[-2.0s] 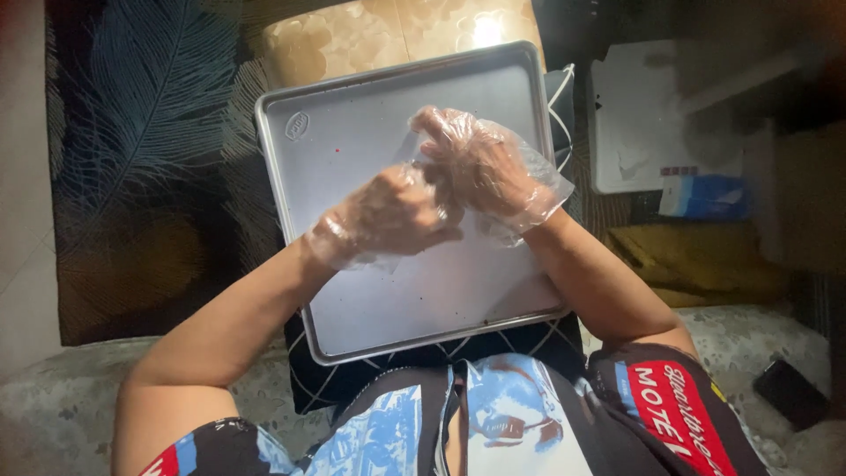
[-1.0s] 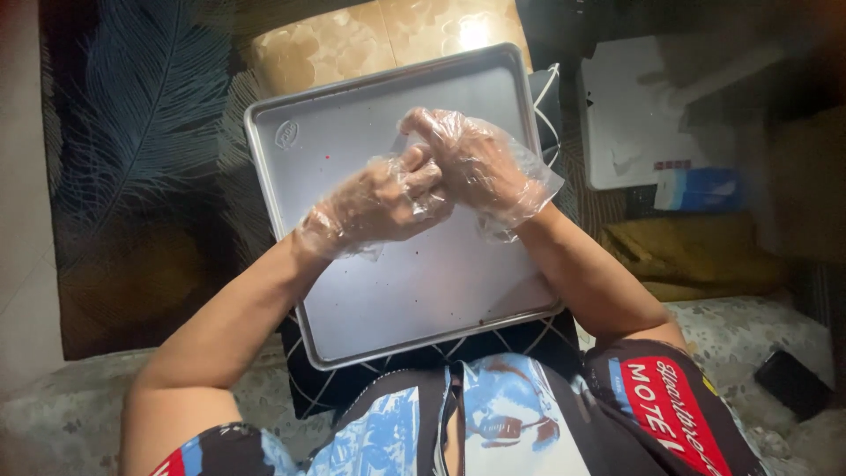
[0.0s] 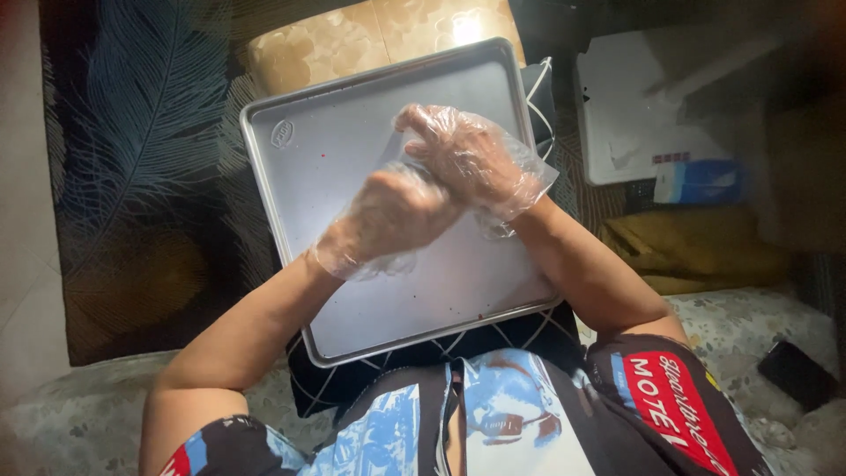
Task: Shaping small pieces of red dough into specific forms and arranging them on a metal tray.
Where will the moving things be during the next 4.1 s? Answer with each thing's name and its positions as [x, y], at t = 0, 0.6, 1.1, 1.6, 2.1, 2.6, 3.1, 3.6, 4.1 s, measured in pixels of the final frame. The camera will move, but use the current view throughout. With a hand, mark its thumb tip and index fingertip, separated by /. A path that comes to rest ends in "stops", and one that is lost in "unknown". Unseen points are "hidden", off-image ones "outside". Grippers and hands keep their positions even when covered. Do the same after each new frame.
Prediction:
left hand: [451, 198]/[431, 215] [450, 187]/[432, 182] [431, 193]/[420, 189] [442, 184]/[417, 199] [428, 200]/[429, 196] [448, 185]/[416, 201] [434, 210]/[428, 198] [446, 185]/[416, 192] [455, 219]/[425, 190]
right hand: [410, 154]/[400, 135] [414, 150]/[394, 141] [414, 132]/[402, 131] [406, 117]/[401, 138] [412, 140]/[408, 132] [415, 153]/[404, 134] [413, 143]/[401, 130] [411, 148]/[402, 134] [420, 151]/[394, 138]

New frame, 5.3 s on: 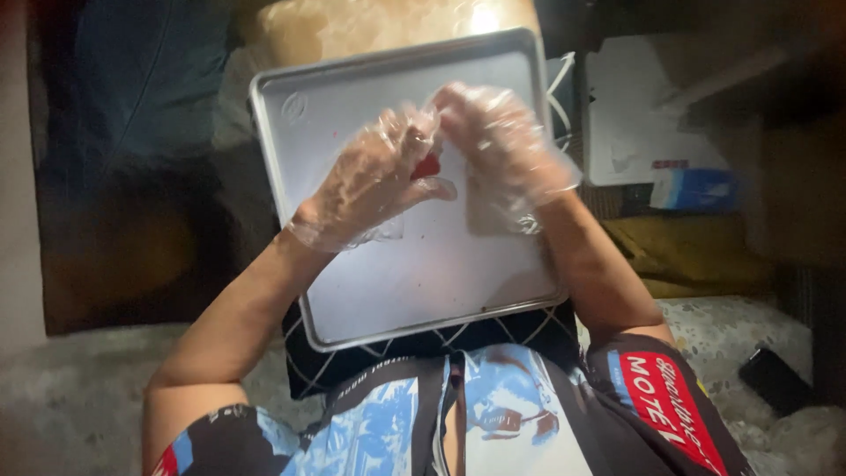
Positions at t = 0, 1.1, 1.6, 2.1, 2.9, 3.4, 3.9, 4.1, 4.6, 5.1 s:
large red dough lump: [424, 165] [397, 170] stops
small round red dough piece: hidden hidden hidden [428, 165] [433, 169] [457, 138] [481, 106] [472, 104] [478, 114] [476, 111]
left hand: [451, 182]/[426, 143] [412, 188]/[399, 139] [410, 176]/[397, 155] [407, 179]/[397, 147] [404, 181]/[397, 154] [405, 181]/[398, 151] [375, 183]/[374, 158] [402, 174]/[394, 154] [406, 186]/[390, 153] [404, 193]/[392, 149]
right hand: [433, 108]/[425, 120] [419, 170]/[413, 166] [410, 162]/[405, 157] [427, 180]/[422, 156] [425, 165]/[434, 163] [444, 163]/[434, 137] [495, 106]/[476, 90] [487, 104]/[479, 102] [473, 105]/[474, 96] [414, 182]/[404, 148]

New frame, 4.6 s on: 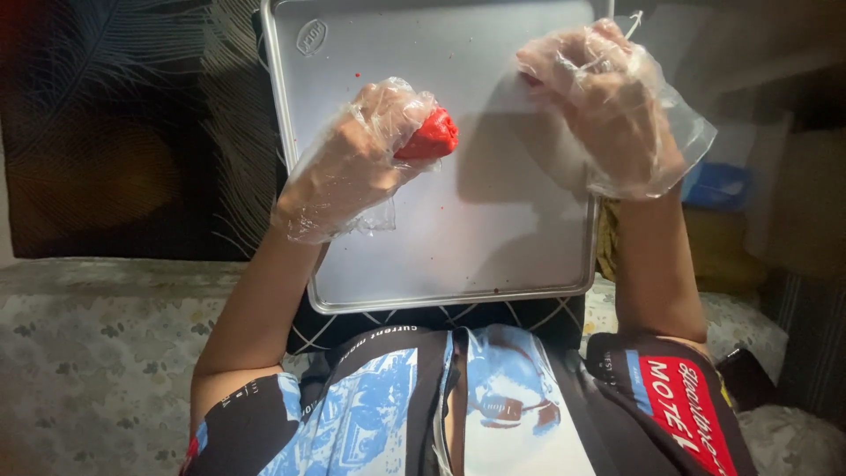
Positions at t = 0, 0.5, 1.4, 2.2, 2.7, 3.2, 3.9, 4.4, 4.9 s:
large red dough lump: [428, 136] [423, 135] [421, 142] [423, 144] [420, 149] [420, 146] [416, 149] [407, 153] [406, 147]
small oblong red dough piece: hidden hidden hidden [471, 137] [518, 23] [525, 14] [436, 57] [443, 95] [443, 95]
left hand: [436, 151]/[427, 111] [433, 160]/[429, 106] [440, 158]/[425, 121] [436, 162]/[433, 132] [431, 157]/[419, 137] [432, 159]/[423, 134] [425, 143]/[414, 135] [423, 156]/[402, 138] [425, 156]/[403, 142]
right hand: [526, 66]/[530, 55] [451, 150]/[449, 109] [452, 158]/[441, 119] [474, 140]/[459, 144] [602, 35]/[557, 25] [555, 49]/[561, 67] [443, 52]/[444, 61] [447, 89]/[438, 81] [471, 77]/[425, 71]

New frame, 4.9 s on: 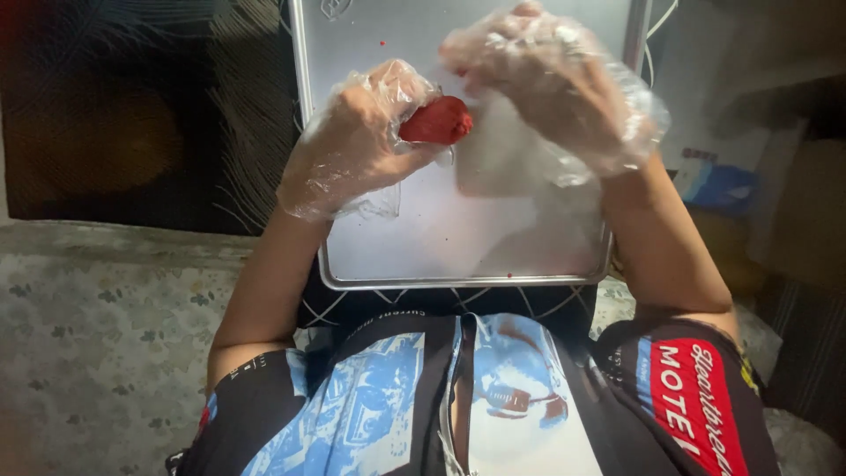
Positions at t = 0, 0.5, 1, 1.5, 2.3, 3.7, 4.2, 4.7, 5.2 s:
large red dough lump: [436, 122] [428, 117] [443, 156] [442, 161] [432, 153] [395, 105] stops
small lumpy red dough piece: hidden hidden hidden [481, 159] [478, 165] hidden hidden [498, 123] hidden
left hand: [456, 133]/[434, 117] [420, 143]/[432, 101] [449, 185]/[457, 122] [466, 167]/[456, 131] [455, 196]/[465, 147] [425, 134]/[408, 105] stops
right hand: [503, 56]/[455, 47] [465, 128]/[457, 87] [460, 181]/[454, 133] [470, 173]/[467, 155] [455, 166]/[464, 153] [485, 188]/[485, 153] [506, 187]/[470, 174] [489, 142]/[487, 121] [512, 130]/[482, 114]

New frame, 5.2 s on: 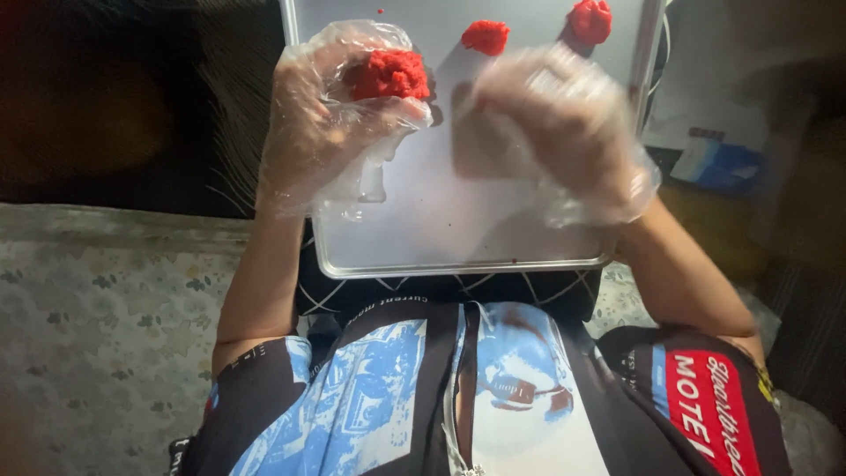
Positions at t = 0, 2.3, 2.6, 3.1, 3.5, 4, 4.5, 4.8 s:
large red dough lump: [390, 75] [304, 27] [303, 30] [337, 24] [345, 20] outside [285, 9] [294, 5]
small lumpy red dough piece: hidden [379, 65] [387, 58] [386, 55] [385, 53] [385, 50] stops
left hand: [426, 113]/[406, 70] [345, 47]/[315, 23] [340, 58]/[310, 32] [374, 58]/[352, 4] [380, 60]/[351, 3] [297, 25]/[285, 28] [330, 47]/[282, 31] [327, 39]/[291, 10]
right hand: [517, 104]/[486, 86] [437, 29]/[399, 23] [419, 22]/[406, 39] [368, 28]/outside [384, 41]/outside [397, 5]/[403, 19] outside [418, 60]/[404, 78]

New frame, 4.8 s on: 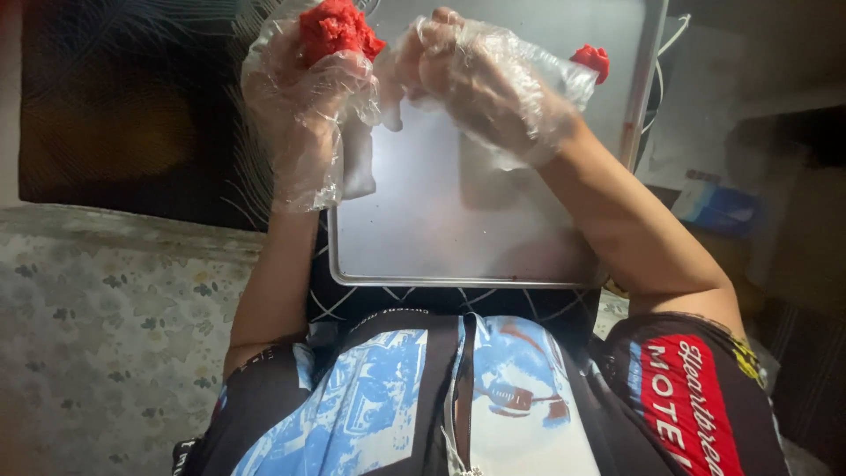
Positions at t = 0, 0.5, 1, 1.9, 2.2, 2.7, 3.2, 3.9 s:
large red dough lump: [337, 32] [337, 32] [340, 30] [343, 34] [345, 29] [353, 29] [350, 37] [465, 121]
left hand: [362, 61]/[334, 35] [359, 60]/[334, 26] [367, 64]/[336, 21] [369, 65]/[334, 15] [371, 66]/[332, 18] [386, 67]/[357, 31] [378, 71]/[354, 25] [481, 153]/[483, 101]
right hand: [446, 76]/[429, 94] [423, 63]/[407, 104] [450, 27]/[432, 50] [484, 57]/[437, 40] [449, 51]/[414, 39] [593, 71]/[581, 45] [558, 73]/[521, 42] [509, 155]/[510, 100]

